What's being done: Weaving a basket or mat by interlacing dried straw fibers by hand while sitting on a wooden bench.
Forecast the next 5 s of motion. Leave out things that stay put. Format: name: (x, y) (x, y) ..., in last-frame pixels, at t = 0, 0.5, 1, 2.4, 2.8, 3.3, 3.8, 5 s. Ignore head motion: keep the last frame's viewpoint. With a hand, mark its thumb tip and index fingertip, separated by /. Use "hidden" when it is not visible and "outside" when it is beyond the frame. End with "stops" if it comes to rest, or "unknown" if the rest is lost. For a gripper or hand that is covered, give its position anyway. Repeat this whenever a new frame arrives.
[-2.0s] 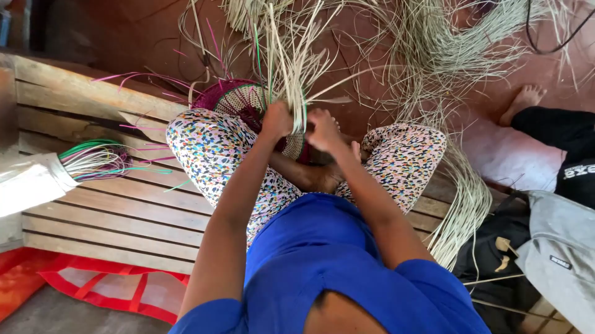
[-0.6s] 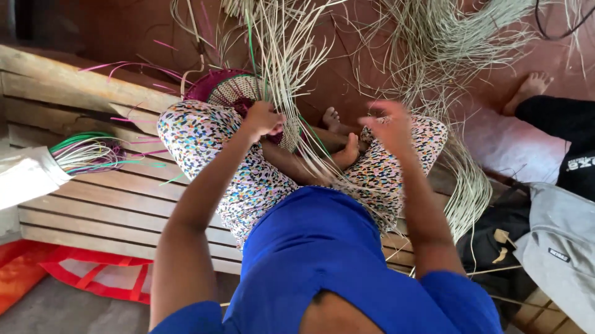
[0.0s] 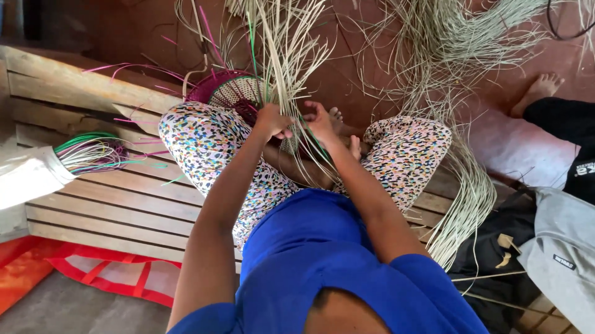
bunch of pale straw strands: (286, 65) (282, 65) (286, 62) (283, 50) (291, 60) (288, 64) stops
green straw strand: (319, 146) (319, 146) (319, 146) hidden hidden hidden hidden (314, 103)
left hand: (292, 118)/(285, 116) (280, 68)/(286, 75) (270, 50)/(272, 38) (267, 12)/outside (291, 96)/(297, 94) (298, 124)/(301, 127) (296, 122)/(296, 113) (289, 111)/(295, 110)
right hand: (296, 125)/(307, 101) (278, 131)/(300, 140) (387, 222)/(392, 235) (309, 123)/(330, 90) (306, 140)/(306, 129) (304, 118)/(308, 125) (304, 129)/(303, 131) (303, 109)/(304, 109)

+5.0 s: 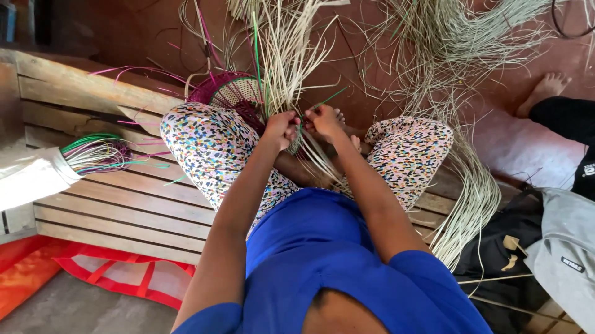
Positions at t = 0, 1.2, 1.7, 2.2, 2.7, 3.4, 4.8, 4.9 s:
green straw strand: (316, 106) (312, 106) (303, 126) (317, 108) (302, 122) (299, 121) (277, 125) (276, 125)
left hand: (291, 114)/(297, 113) (296, 114)/(298, 120) (295, 117)/(294, 126) (312, 112)/(316, 118) (294, 119)/(298, 128) (290, 129)/(293, 134) (242, 136)/(243, 138) (242, 136)/(245, 136)

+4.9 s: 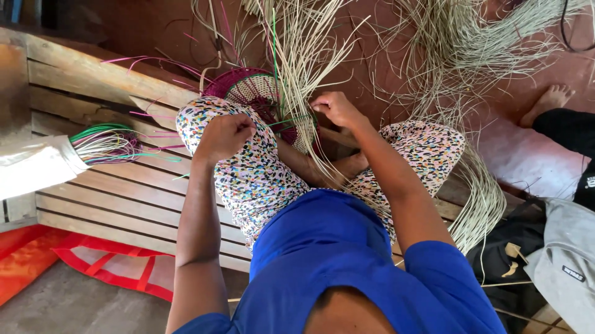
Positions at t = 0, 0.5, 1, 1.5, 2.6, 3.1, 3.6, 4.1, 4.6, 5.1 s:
green straw strand: (283, 122) (280, 121) (281, 121) (282, 120) (334, 96) (312, 119) (312, 125) (297, 122) (306, 117) (304, 119)
left hand: (250, 131)/(253, 132) (250, 131)/(253, 132) (251, 130)/(253, 131) (251, 131)/(253, 131) (320, 110)/(327, 108) (304, 111)/(308, 110) (308, 111)/(310, 120) (176, 120)/(170, 123) (292, 125)/(290, 123) (283, 125)/(283, 130)
right hand: (311, 109)/(310, 107) (309, 107)/(316, 108) (309, 104)/(312, 103) (309, 111)/(306, 104) (315, 105)/(318, 109) (309, 107)/(311, 109) (307, 108)/(308, 107) (309, 112)/(315, 111) (314, 125)/(319, 104) (311, 119)/(313, 108)

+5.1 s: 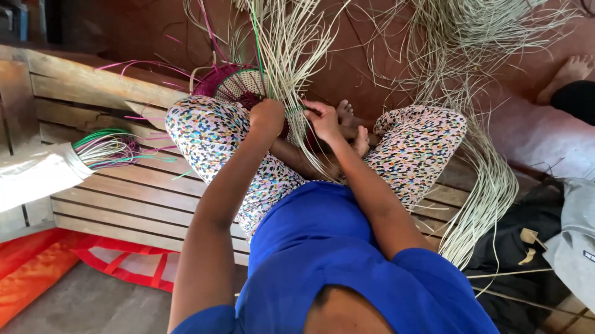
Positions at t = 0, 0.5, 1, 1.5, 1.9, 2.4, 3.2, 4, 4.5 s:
green straw strand: (294, 110) (298, 111) (305, 95) (316, 101) (299, 111) (293, 115) (284, 122) (291, 117) (293, 104)
left hand: (272, 118)/(273, 123) (282, 114)/(285, 114) (281, 109)/(278, 121) (276, 110)/(276, 114) (274, 112)/(279, 112) (277, 137)/(276, 132) (187, 182)/(187, 176) (197, 169)/(197, 168) (274, 108)/(279, 106)
right hand: (302, 110)/(302, 99) (302, 109)/(301, 100) (301, 110)/(299, 101) (304, 110)/(301, 100) (304, 108)/(302, 100) (305, 108)/(304, 100) (309, 110)/(307, 101) (309, 113)/(308, 101) (307, 115)/(311, 91)

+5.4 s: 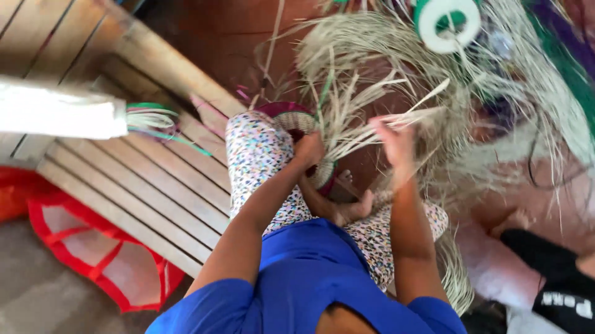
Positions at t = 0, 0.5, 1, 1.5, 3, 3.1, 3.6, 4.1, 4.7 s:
bunch of pale straw strands: (355, 125) (341, 114) (349, 123) (352, 113) (346, 117) (347, 118) (348, 118) (344, 120) (344, 115)
left hand: (322, 146)/(316, 144) (326, 145)/(320, 146) (320, 160)/(317, 164) (323, 153)/(322, 156) (322, 155)/(318, 159) (324, 157)/(320, 159) (322, 160)/(320, 161) (321, 161)/(317, 165) (322, 167)/(320, 162)
right hand: (360, 120)/(383, 118) (324, 168)/(328, 154) (329, 166)/(332, 157) (331, 149)/(340, 160) (331, 158)/(332, 153) (334, 160)/(337, 155) (334, 148)/(335, 149) (332, 160)/(331, 151) (330, 142)/(334, 141)

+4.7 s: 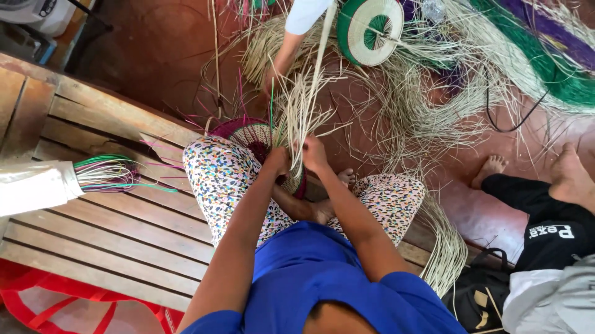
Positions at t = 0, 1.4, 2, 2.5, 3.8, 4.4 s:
left hand: (291, 171)/(287, 166) (289, 160)/(289, 168) (292, 159)/(289, 163) (291, 163)/(290, 167) (294, 154)/(289, 157) (287, 138)/(286, 142)
right hand: (291, 145)/(295, 143) (294, 159)/(297, 155) (292, 141)/(294, 136) (294, 163)/(298, 160) (301, 134)/(303, 131) (289, 186)/(289, 165)

